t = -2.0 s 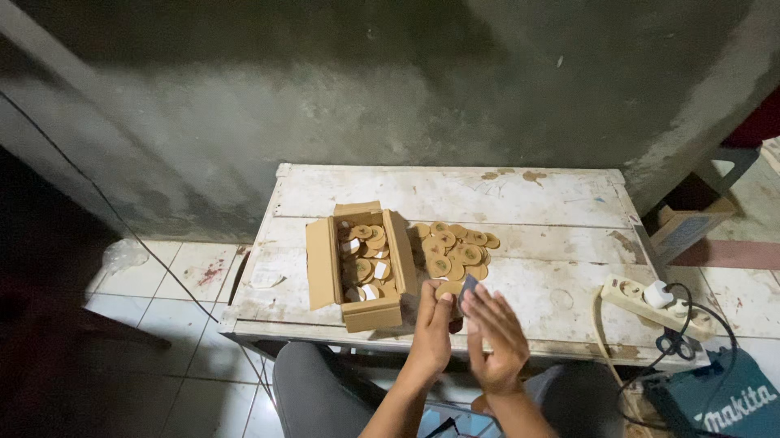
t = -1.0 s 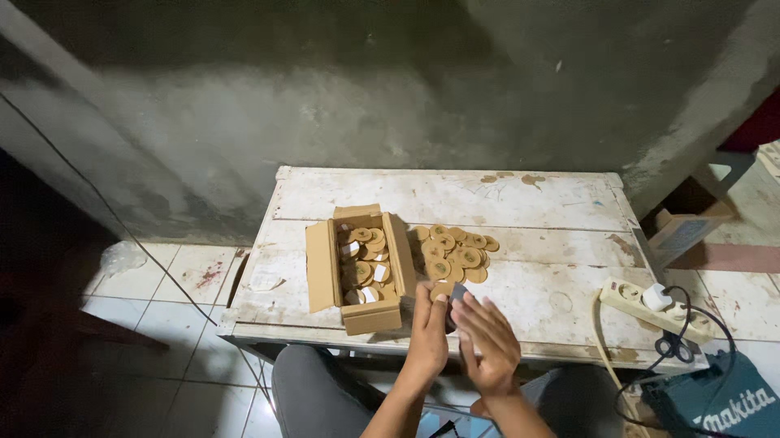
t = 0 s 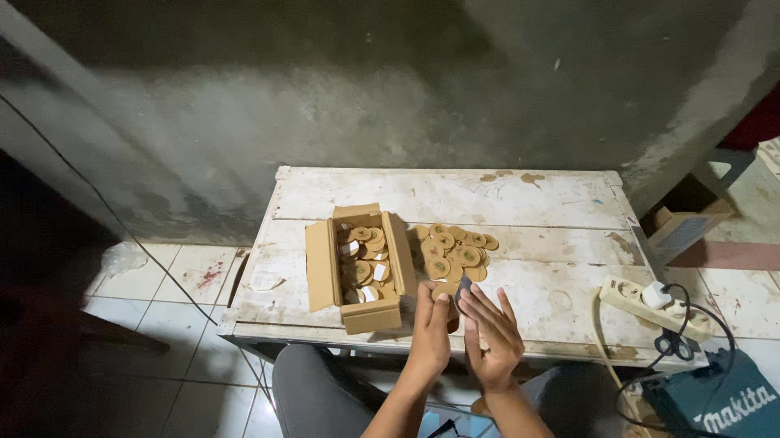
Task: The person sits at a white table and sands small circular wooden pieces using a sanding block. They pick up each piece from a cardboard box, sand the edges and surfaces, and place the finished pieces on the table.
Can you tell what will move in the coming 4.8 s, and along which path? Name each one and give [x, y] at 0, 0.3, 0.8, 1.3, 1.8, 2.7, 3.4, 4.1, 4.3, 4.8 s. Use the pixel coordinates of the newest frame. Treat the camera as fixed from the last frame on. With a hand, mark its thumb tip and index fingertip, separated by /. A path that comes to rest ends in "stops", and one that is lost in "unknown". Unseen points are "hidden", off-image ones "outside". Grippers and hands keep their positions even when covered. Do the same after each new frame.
right hand: [472, 319]/[459, 303] [471, 318]/[461, 302] [464, 333]/[451, 316] [472, 318]/[463, 305] [468, 318]/[460, 307] [463, 330]/[449, 313] [460, 325]/[452, 313] [464, 322]/[455, 309] [460, 327]/[450, 313] [465, 316]/[459, 304]

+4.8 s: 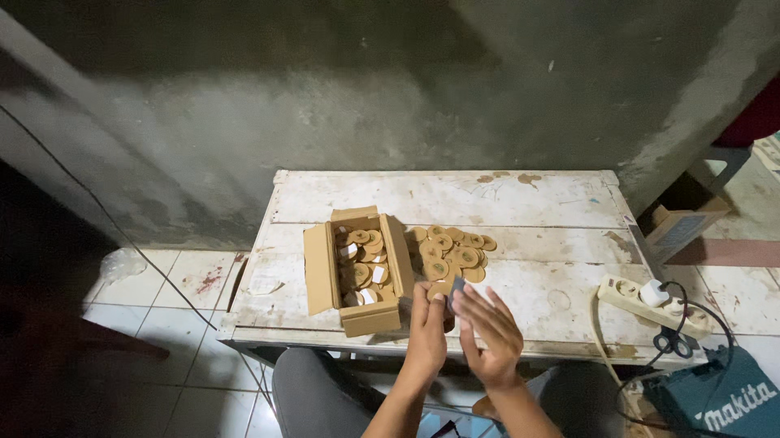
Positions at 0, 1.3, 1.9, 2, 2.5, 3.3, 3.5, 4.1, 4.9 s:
right hand: [463, 317]/[456, 305] [453, 334]/[442, 318] [460, 327]/[450, 313] [460, 339]/[441, 321] [476, 313]/[463, 301] [462, 327]/[454, 312] [460, 322]/[459, 309] [455, 337]/[439, 320] [464, 330]/[454, 315]

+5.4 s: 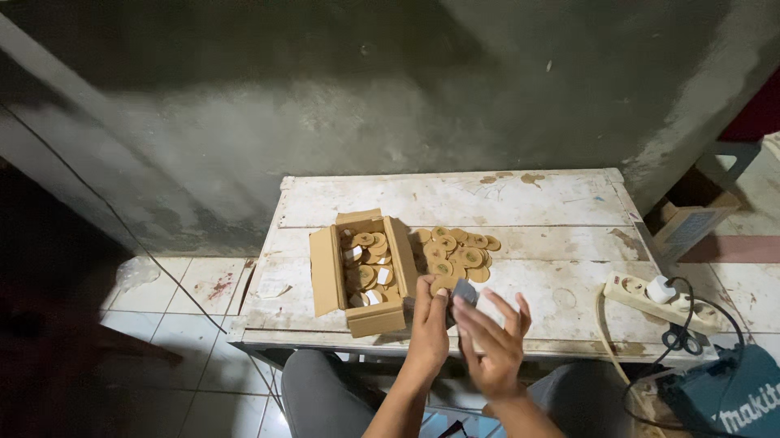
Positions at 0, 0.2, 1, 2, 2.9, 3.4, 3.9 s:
right hand: [460, 324]/[456, 311] [464, 318]/[457, 302] [466, 310]/[456, 294] [460, 323]/[448, 307] [459, 328]/[450, 313] [464, 319]/[453, 306] [462, 313]/[455, 299]

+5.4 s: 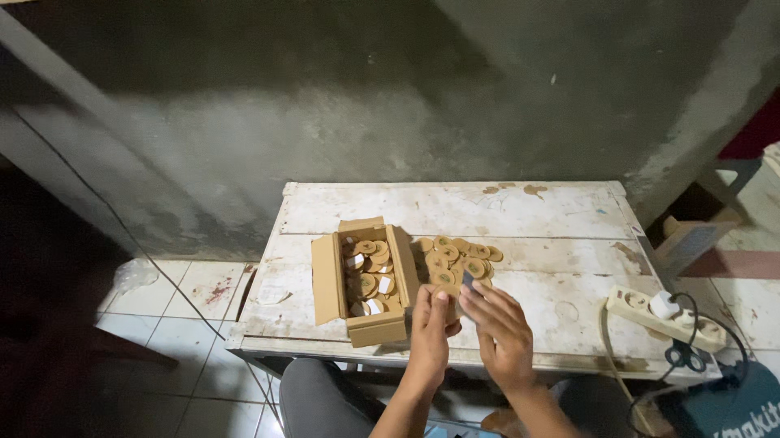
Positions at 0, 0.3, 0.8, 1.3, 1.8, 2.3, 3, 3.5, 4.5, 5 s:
small gray sanding block: [468, 285] [459, 297] [465, 306] [461, 317] [460, 314] [460, 316] [465, 311] [471, 314] [457, 320] [458, 318]
left hand: [441, 292]/[444, 305] [444, 290]/[441, 316] [442, 292]/[446, 312] [442, 292]/[439, 314] [446, 294]/[442, 315] [445, 298]/[443, 316] [446, 295]/[443, 314] [452, 300]/[450, 311] [445, 302]/[442, 323] [446, 301]/[436, 322]
right hand: [479, 316]/[461, 299] [467, 329]/[449, 327] [466, 337]/[454, 321] [460, 353]/[446, 339] [466, 333]/[453, 323] [466, 345]/[447, 336] [468, 329]/[459, 316] [480, 328]/[462, 323] [472, 355]/[450, 342] [471, 339]/[455, 331]

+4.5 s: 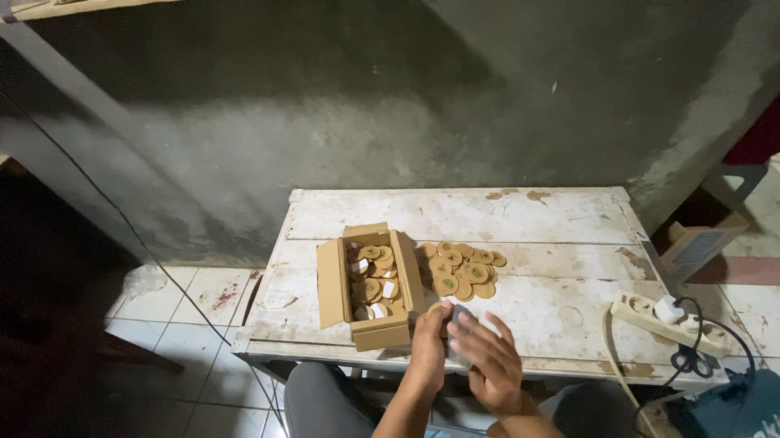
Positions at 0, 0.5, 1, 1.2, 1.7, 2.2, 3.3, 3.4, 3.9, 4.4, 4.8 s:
small gray sanding block: [458, 321] [460, 320] [466, 315] [456, 327] [455, 327] [455, 320] [470, 304] [455, 314] [469, 313] [471, 312] [460, 321]
left hand: [447, 305]/[445, 325] [448, 304]/[438, 324] [446, 295]/[447, 325] [444, 299]/[450, 323] [441, 297]/[438, 325] [442, 291]/[450, 320] [451, 298]/[457, 322] [433, 294]/[448, 322] [449, 300]/[449, 325] stops
right hand: [474, 356]/[452, 343] [472, 340]/[456, 332] [470, 333]/[466, 326] [468, 378]/[449, 346] [463, 373]/[447, 347] [464, 350]/[447, 338] [477, 316]/[461, 310] [458, 333]/[445, 324] [478, 326]/[465, 318] [489, 327]/[466, 320] [474, 359]/[451, 345]

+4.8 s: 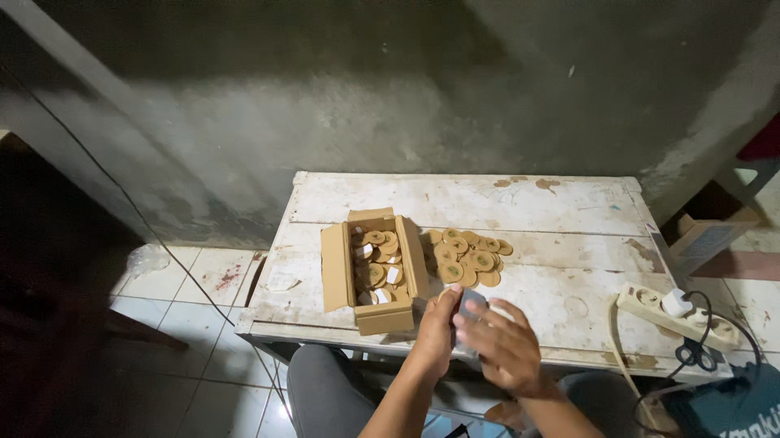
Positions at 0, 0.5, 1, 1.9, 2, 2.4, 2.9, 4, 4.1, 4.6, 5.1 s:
small gray sanding block: [469, 310] [504, 296] [478, 317] [479, 308] [479, 308] [485, 310] [485, 306] [499, 288] [476, 302] [480, 299] [486, 302]
round wooden disc: [455, 304] [467, 306] [460, 308] [460, 303] [458, 303] [463, 305] [463, 300] [469, 292] stops
left hand: [458, 289]/[459, 310] [466, 287]/[459, 313] [466, 291]/[458, 313] [456, 292]/[453, 309] [456, 289]/[449, 310] [469, 288]/[472, 309] [469, 287]/[471, 310] [463, 270]/[452, 300] [463, 270]/[470, 295] [465, 270]/[460, 297] [470, 271]/[467, 297]
right hand: [482, 349]/[459, 334] [509, 299]/[498, 291] [489, 318]/[469, 317] [490, 335]/[473, 323] [490, 354]/[462, 327] [502, 328]/[476, 318] [494, 358]/[465, 327] [512, 294]/[498, 284] [486, 310]/[471, 297] [489, 305]/[474, 295] [499, 304]/[479, 290]

